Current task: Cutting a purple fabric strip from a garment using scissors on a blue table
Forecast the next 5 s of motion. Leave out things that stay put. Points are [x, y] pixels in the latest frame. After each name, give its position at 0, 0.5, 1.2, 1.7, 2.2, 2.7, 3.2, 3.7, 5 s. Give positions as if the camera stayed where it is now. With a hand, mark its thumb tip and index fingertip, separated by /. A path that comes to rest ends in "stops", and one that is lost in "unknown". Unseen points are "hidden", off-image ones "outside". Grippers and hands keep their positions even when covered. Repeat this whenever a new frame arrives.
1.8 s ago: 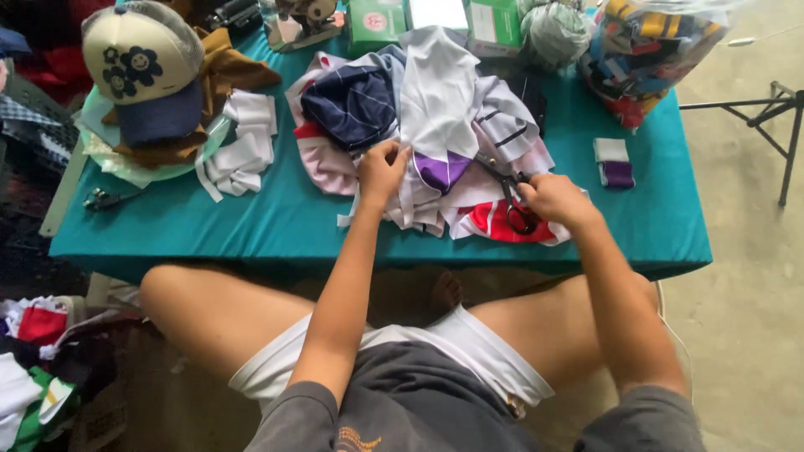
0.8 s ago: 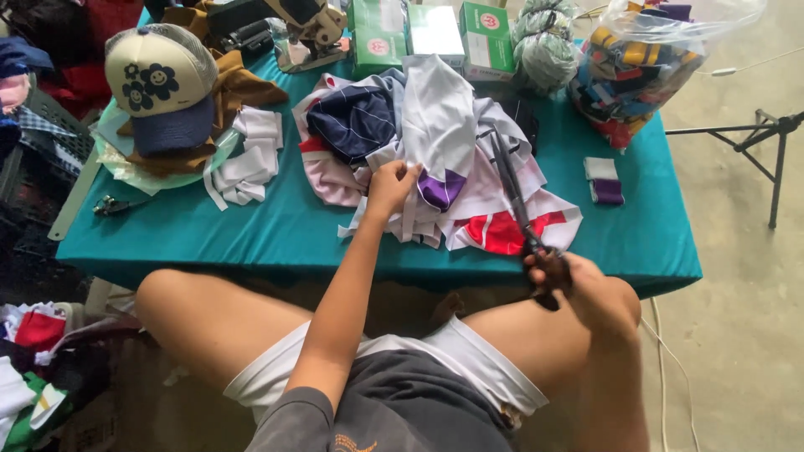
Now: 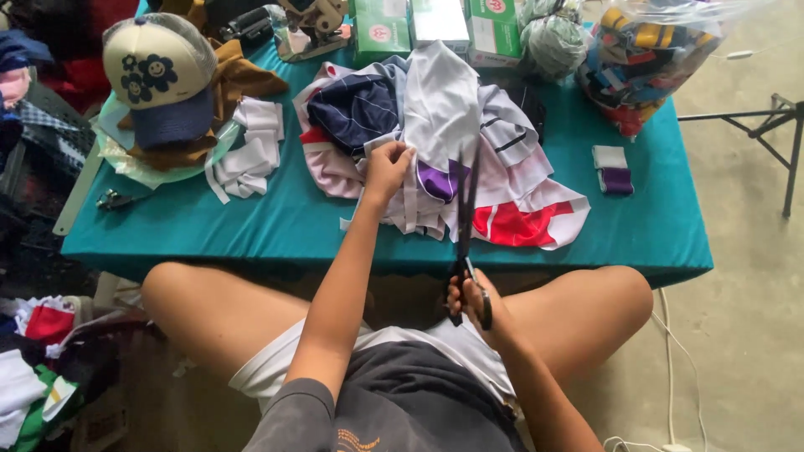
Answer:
large black scissors: [464, 245] [434, 243] [423, 200] [422, 200] [421, 203] [422, 205] [427, 186] [424, 176] [453, 252]
left hand: [412, 150]/[411, 148] [407, 152]/[407, 150] [412, 154]/[410, 152] [413, 154]/[410, 155] [414, 155]/[411, 156] [414, 157]/[411, 159] [418, 152]/[416, 153] [416, 157]/[413, 158] [395, 143]/[395, 157]
right hand: [465, 276]/[453, 279] [442, 264]/[431, 281] [419, 220]/[418, 237] [413, 220]/[419, 236] [411, 223]/[421, 240] [410, 228]/[421, 243] [423, 204]/[423, 226] [419, 189]/[415, 214] [479, 268]/[457, 301]

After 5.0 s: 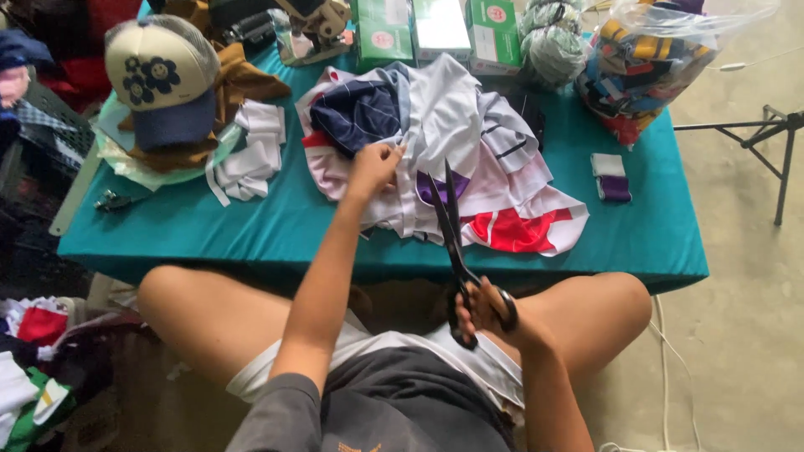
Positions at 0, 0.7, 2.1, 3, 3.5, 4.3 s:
large black scissors: [457, 257] [464, 221] [436, 210] [422, 189] [419, 186] [417, 179]
left hand: [399, 148]/[399, 162] [410, 109]/[404, 109] [392, 109]/[392, 108] [394, 80]/[378, 94] [400, 88]/[387, 87] [396, 92]/[386, 116]
right hand: [483, 274]/[460, 307] [479, 238]/[458, 260] [451, 222]/[436, 253] [426, 204]/[422, 228] [425, 204]/[420, 228] [419, 194]/[414, 219]

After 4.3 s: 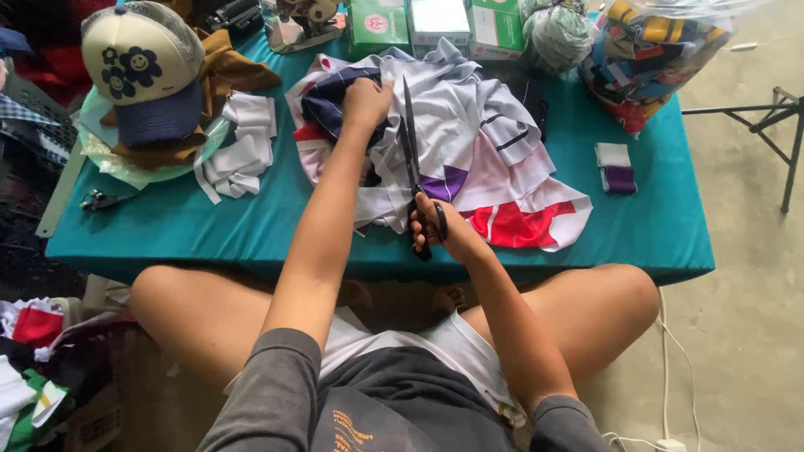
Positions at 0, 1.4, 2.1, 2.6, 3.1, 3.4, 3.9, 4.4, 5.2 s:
large black scissors: [415, 176] [412, 186] [403, 165] [402, 167] [401, 171] [401, 166] [402, 153] [399, 152] [401, 146]
left hand: [392, 81]/[382, 107] [376, 94]/[351, 64] [378, 99]/[351, 69] [375, 100]/[351, 75] [379, 104]/[354, 77] [381, 104]/[356, 76] [389, 106]/[363, 78] [384, 112]/[363, 81] [390, 116]/[367, 84]
right hand: [417, 192]/[412, 217] [410, 207]/[416, 230] [399, 183]/[405, 208] [395, 186]/[410, 210] [390, 190]/[410, 220] [396, 183]/[409, 210] [396, 167]/[407, 196] [390, 164]/[403, 191] [399, 161]/[414, 184]

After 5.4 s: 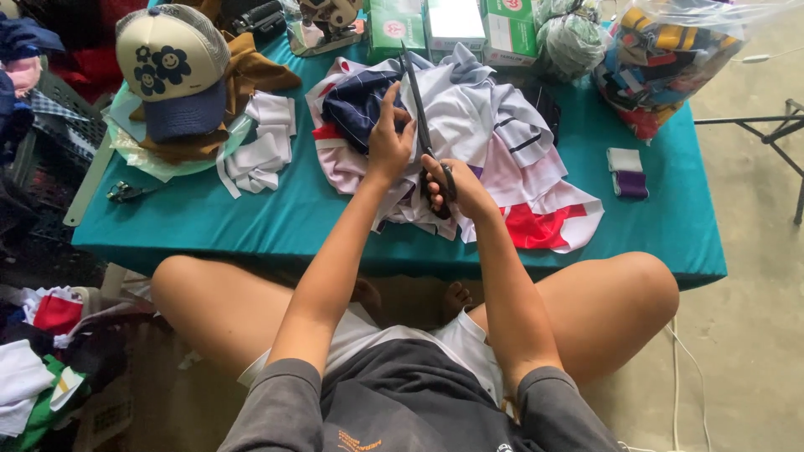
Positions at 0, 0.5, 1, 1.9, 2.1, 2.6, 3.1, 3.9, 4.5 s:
large black scissors: [425, 136] [429, 136] [482, 160] [511, 166] [510, 181] stops
white and purple fabric panel: [454, 123] [457, 123] [440, 138] [442, 146] [441, 147] [433, 151] [452, 144] [453, 125] [442, 154]
thin white fabric strip: hidden [401, 180] [392, 191] [385, 209] [369, 232] [370, 191] [318, 148] [287, 152] [287, 152]
left hand: [412, 121]/[396, 84] [407, 136]/[394, 97] [405, 182]/[393, 155] [390, 210]/[396, 200] [371, 218]/[370, 210] [401, 169]/[393, 145] [274, 108]/[270, 99] [418, 98]/[428, 97] [450, 187]/[442, 124]
right hand: [420, 157]/[432, 179] [424, 158]/[435, 175] [469, 178]/[480, 197] [483, 195]/[505, 188] [459, 197]/[477, 189] [418, 203]/[440, 158] [504, 133]/[491, 128] [492, 117]/[505, 113] [482, 134]/[477, 136]

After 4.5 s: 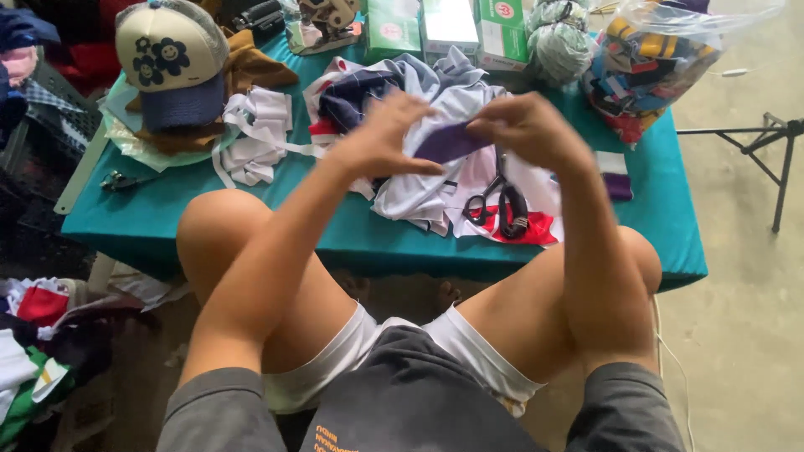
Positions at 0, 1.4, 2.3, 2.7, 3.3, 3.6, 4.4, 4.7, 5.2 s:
white and purple fabric panel: [437, 151] [425, 179] [432, 174] [438, 163] [444, 142] [444, 144] [476, 93] [534, 77] [524, 160]
left hand: [444, 182]/[438, 121] [448, 135]/[457, 137] [460, 120]/[471, 108] [452, 120]/[459, 91] [423, 76]/[416, 60] [436, 79]/[423, 34] [450, 130]/[449, 101] [398, 114]/[412, 102] [402, 126]/[403, 141]
right hand: [476, 132]/[470, 133] [462, 119]/[445, 120] [467, 105]/[465, 110] [494, 101]/[477, 91] [520, 88]/[507, 82] [509, 87]/[490, 93] [731, 1]/outside [794, 26]/[793, 5] [715, 67]/[701, 72]

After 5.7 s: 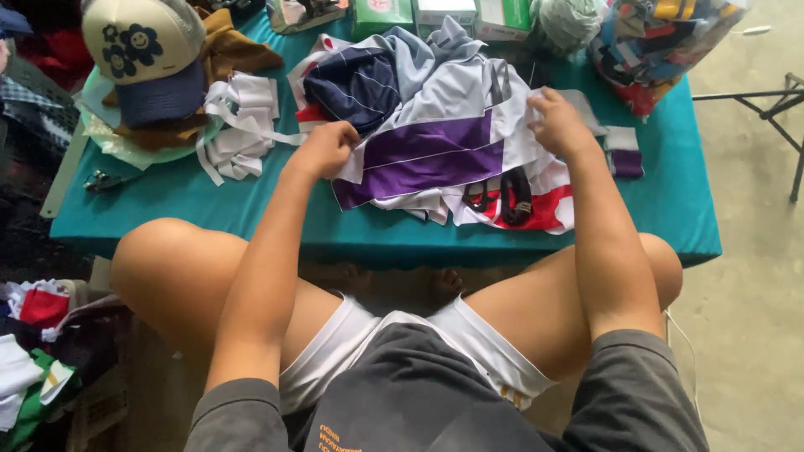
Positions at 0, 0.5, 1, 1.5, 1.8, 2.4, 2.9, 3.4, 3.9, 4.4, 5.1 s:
white and purple fabric panel: [471, 151] [460, 150] [437, 136] [399, 142] [402, 142] [431, 144] [493, 168] [523, 134] [504, 178] [438, 99] [440, 117]
left hand: [349, 149]/[359, 142] [329, 143]/[339, 131] [302, 112]/[297, 93] [222, 85]/[210, 66] [228, 89]/[217, 71] [335, 94]/[347, 74] [462, 209]/[458, 204] [431, 158]/[410, 163] [424, 192]/[419, 192] [409, 125]/[409, 123] [423, 135]/[421, 136]
right hand: [533, 127]/[530, 103] [533, 122]/[536, 106] [532, 119]/[551, 120] [547, 130]/[552, 134] [563, 125]/[562, 120] [569, 91]/[562, 93] [558, 87]/[556, 87] [724, 48]/[726, 47] [617, 84]/[613, 81] unknown

